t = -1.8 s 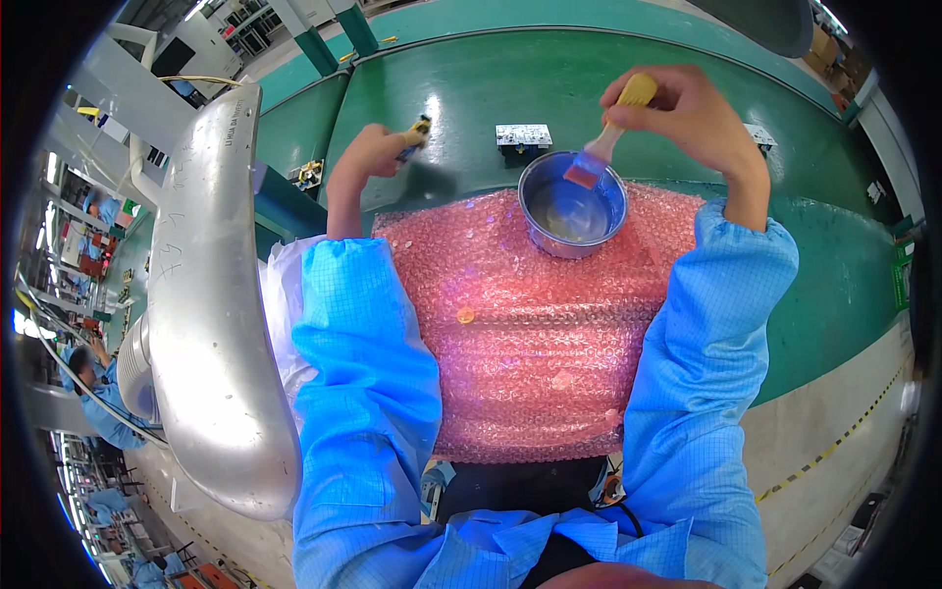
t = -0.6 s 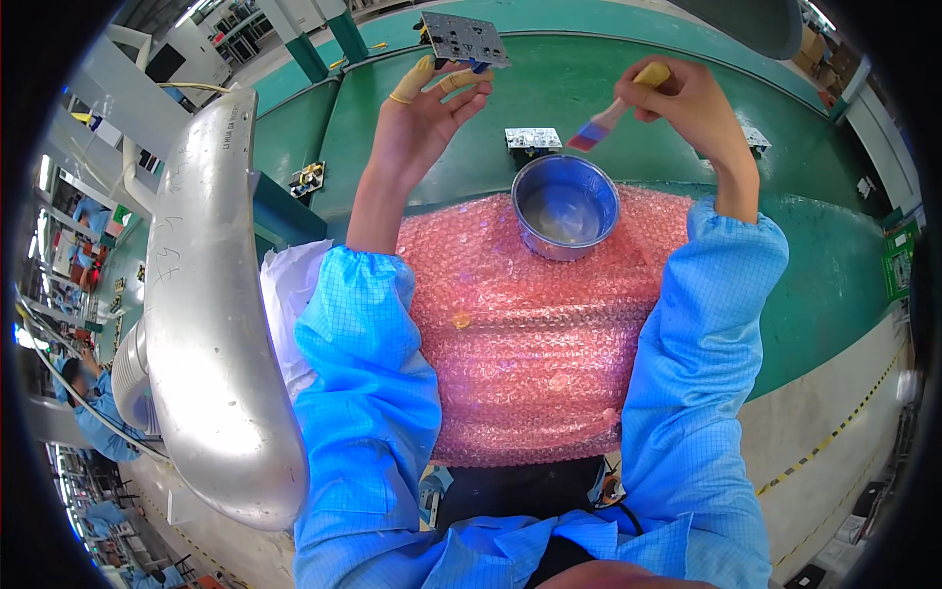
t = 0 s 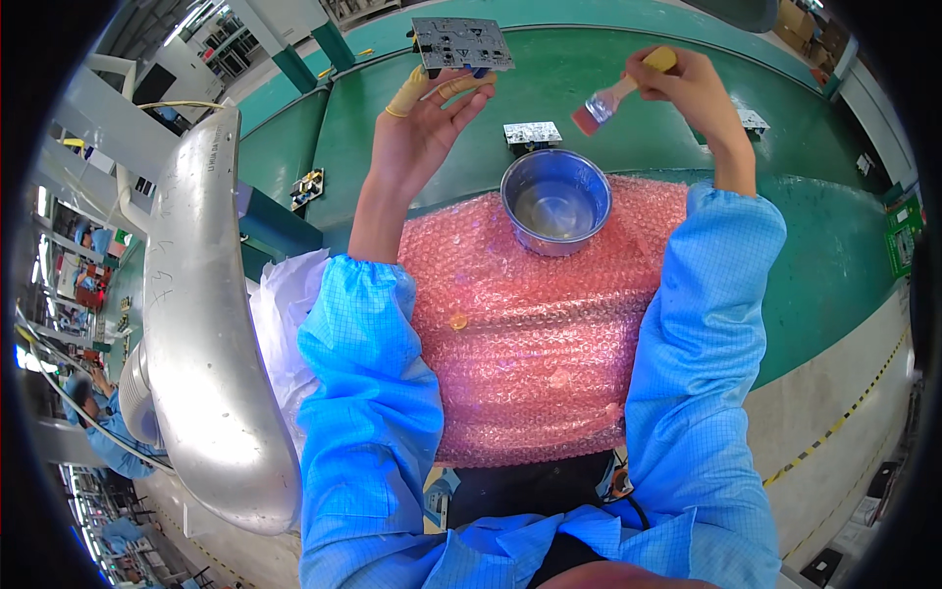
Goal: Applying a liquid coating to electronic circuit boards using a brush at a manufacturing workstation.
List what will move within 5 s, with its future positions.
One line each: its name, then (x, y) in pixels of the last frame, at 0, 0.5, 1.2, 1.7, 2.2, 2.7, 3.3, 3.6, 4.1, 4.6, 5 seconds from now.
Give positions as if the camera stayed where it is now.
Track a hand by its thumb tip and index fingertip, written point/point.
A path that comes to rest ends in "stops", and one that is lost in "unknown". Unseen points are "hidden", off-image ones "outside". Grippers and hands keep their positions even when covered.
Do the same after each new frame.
yellow-handled paintbrush: (621, 91) (545, 35) (555, 29) (600, 25) (558, 50) (563, 65) (570, 62) (627, 53) (635, 64) (637, 74) (633, 84)
small white circuit board: (461, 44) (490, 52) (521, 70) (498, 62) (496, 66) (492, 65) (501, 70) (492, 70) (557, 95) stops
small white circuit board: (308, 187) (308, 187) (308, 187) (308, 187) (308, 187) (308, 187) (308, 187) (308, 187) (308, 187) (371, 157) (374, 160)
left hand: (413, 68)/(464, 70) (452, 74)/(496, 72) (477, 85)/(517, 84) (461, 82)/(498, 84) (468, 83)/(496, 86) (473, 82)/(500, 85) (473, 94)/(505, 95) (458, 87)/(488, 91) (480, 99)/(496, 114) (368, 152)/(343, 160) (371, 166)/(343, 177)
right hand: (634, 68)/(627, 62) (597, 13)/(581, 9) (610, 14)/(597, 12) (624, 31)/(620, 18) (579, 64)/(569, 46) (584, 71)/(572, 51) (603, 44)/(596, 45) (650, 39)/(647, 40) (650, 48)/(650, 51) (654, 60)/(652, 60) (648, 71)/(645, 67)

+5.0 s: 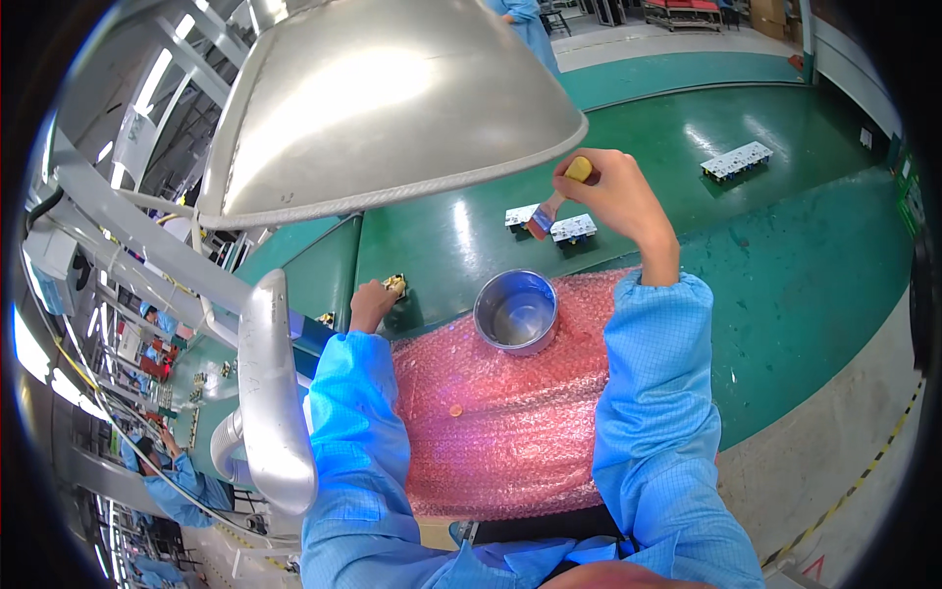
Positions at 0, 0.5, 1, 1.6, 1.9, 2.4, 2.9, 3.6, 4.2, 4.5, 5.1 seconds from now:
yellow-handled paintbrush: (556, 199) (555, 205) (547, 211) (516, 254) (515, 257) (517, 258) (517, 258) (522, 225) (548, 215) (455, 235) (448, 253)
small white circuit board: (393, 287) (366, 287) (307, 323) (332, 331) (351, 337) (348, 339) (361, 343) (360, 351) (377, 357) (380, 355) (370, 353)
left hand: (400, 284)/(380, 293) (405, 271)/(391, 288) (361, 311)/(397, 308) (344, 343)/(384, 347) (345, 350)/(395, 344) (372, 344)/(405, 338) (377, 350)/(407, 352) (362, 358)/(411, 348) (380, 362)/(424, 347) (376, 359)/(425, 344) (415, 350)/(424, 363)
right hand: (564, 183)/(567, 176) (559, 182)/(563, 177) (550, 188)/(555, 182) (520, 235)/(524, 227) (511, 239)/(517, 231) (508, 249)/(516, 241) (507, 247)/(515, 239) (515, 211)/(524, 207) (537, 191)/(538, 187) (466, 199)/(463, 196) (452, 215)/(450, 212)

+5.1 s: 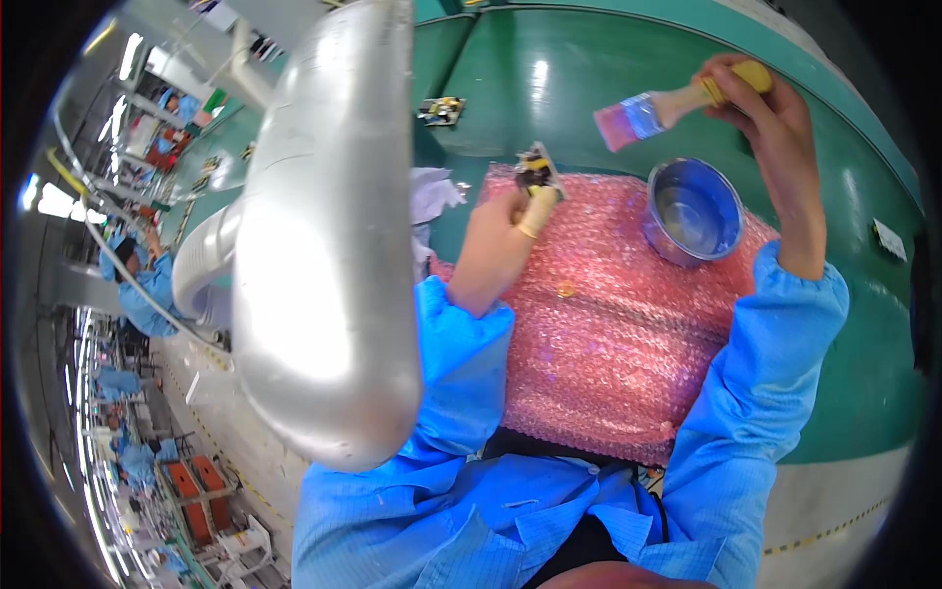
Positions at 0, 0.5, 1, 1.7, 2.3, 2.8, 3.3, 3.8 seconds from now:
yellow-handled paintbrush: (680, 103) (690, 107) (653, 90) (552, 153) (555, 164) (563, 144) (556, 143) (568, 146)
small white circuit board: (539, 172) (508, 166) (484, 176) (490, 186) (490, 180) (528, 206) (524, 212) (489, 183)
left hand: (549, 193)/(536, 212) (534, 184)/(516, 201) (478, 191)/(525, 179) (466, 197)/(530, 163) (474, 206)/(529, 173) (495, 209)/(548, 185) (488, 225)/(533, 193) (465, 199)/(522, 173)
right hand: (724, 71)/(706, 63) (729, 72)/(713, 68) (712, 61)/(690, 50) (599, 102)/(581, 102) (601, 111)/(588, 111) (614, 95)/(599, 92) (609, 93)/(594, 92) (606, 150)/(593, 125)

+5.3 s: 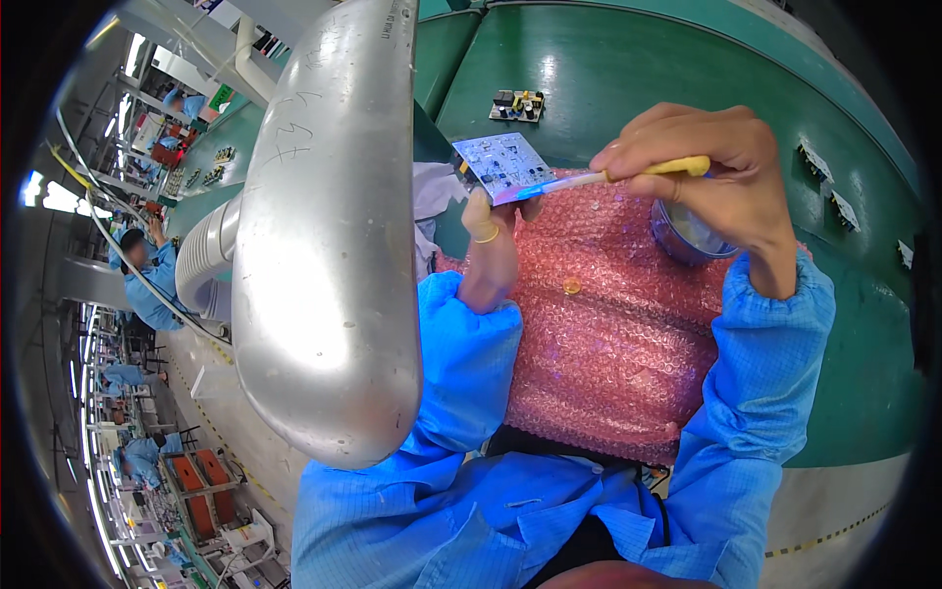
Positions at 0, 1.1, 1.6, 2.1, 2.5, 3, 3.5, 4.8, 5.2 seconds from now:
yellow-handled paintbrush: (601, 177) (774, 95) (757, 97) (747, 107) (742, 110) (764, 153) (758, 163) (763, 164) (758, 177)
small white circuit board: (503, 166) (703, 106) stops
small white circuit board: (517, 106) (517, 106) (546, 104) (556, 104) (564, 96) (613, 98) (617, 118) (669, 146) (667, 132)
left hand: (471, 178)/(525, 176) (616, 76)/(626, 99) (549, 115)/(505, 102) (554, 113)/(527, 99) (557, 98)/(530, 98) (565, 84)/(594, 108) (565, 109)/(613, 129) (605, 117)/(652, 153) (602, 106)/(650, 141)
right hand: (633, 191)/(621, 166) (798, 90)/(791, 76) (772, 92)/(766, 79) (765, 96)/(762, 86) (756, 98)/(753, 88) (771, 136)/(776, 132) (764, 145)/(769, 141) (775, 157)/(775, 148) (780, 166)/(779, 161)

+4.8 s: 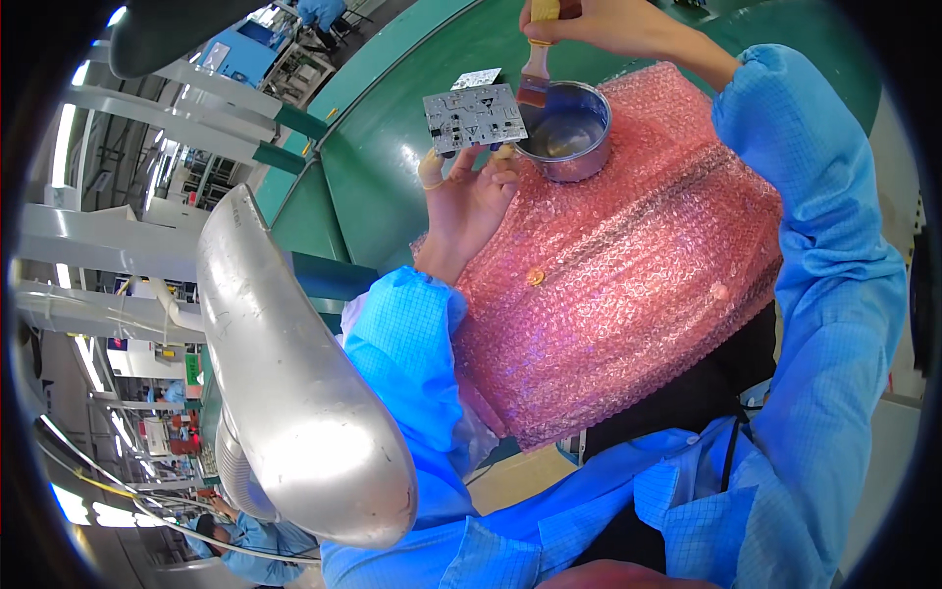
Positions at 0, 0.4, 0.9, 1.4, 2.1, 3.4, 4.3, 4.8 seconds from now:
yellow-handled paintbrush: (539, 52) (553, 64) (553, 62) (547, 49) (544, 53) (421, 63) (459, 38) (420, 58)
small white circuit board: (474, 118) (382, 190) (424, 114) (372, 88) (405, 46) (233, 40) (244, 18) (239, 1)
left hand: (426, 147)/(478, 135) (416, 143)/(468, 129) (428, 144)/(477, 135) (432, 150)/(483, 132) (442, 151)/(475, 142) (379, 133)/(416, 118) (372, 132)/(409, 114) (389, 134)/(433, 121)
right hand: (536, 37)/(534, 32) (552, 38)/(552, 37) (541, 47)/(550, 42) (532, 31)/(545, 23) (528, 36)/(521, 37) (437, 23)/(431, 30) (461, 12)/(460, 18) (437, 20)/(433, 29)

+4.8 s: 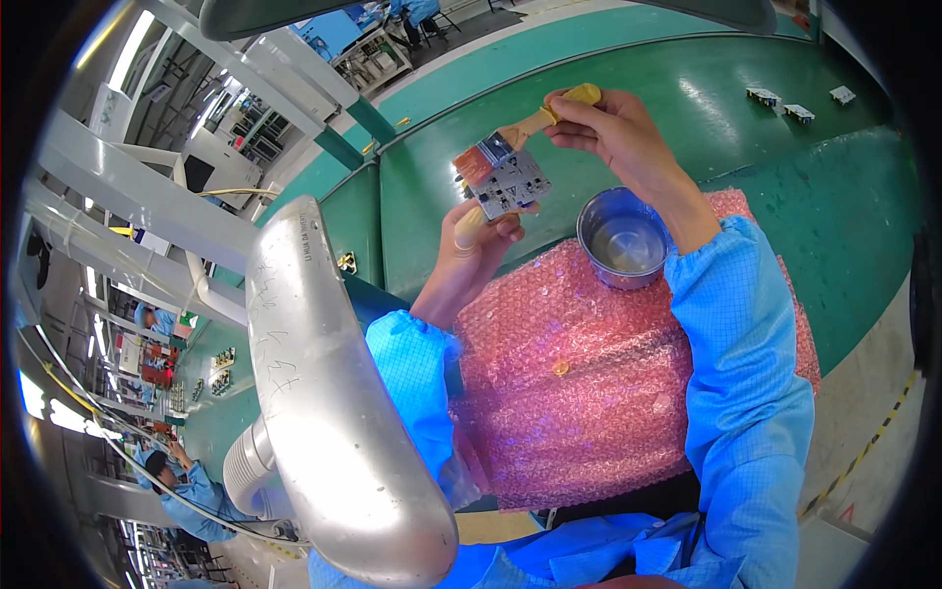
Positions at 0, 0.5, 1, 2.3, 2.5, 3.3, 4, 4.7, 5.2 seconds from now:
yellow-handled paintbrush: (527, 128) (568, 114) (549, 149) (530, 160) (544, 134) (555, 132) (599, 97) stops
small white circuit board: (503, 178) (484, 171) (482, 171) (487, 172) (489, 172) (490, 169) (496, 213) stops
left hand: (476, 201)/(517, 193) (470, 198)/(502, 188) (457, 185)/(493, 187) (460, 182)/(495, 188) (460, 182)/(494, 189) (457, 185)/(492, 180) (460, 214)/(477, 228) (419, 230)/(396, 225) (424, 228)/(397, 227)
right hand: (559, 97)/(547, 100) (588, 93)/(579, 94) (562, 149)/(547, 133) (550, 166)/(530, 149) (558, 143)/(541, 127) (575, 104)/(570, 109) (620, 72)/(615, 80) (622, 70)/(616, 73) (618, 74)/(618, 81)

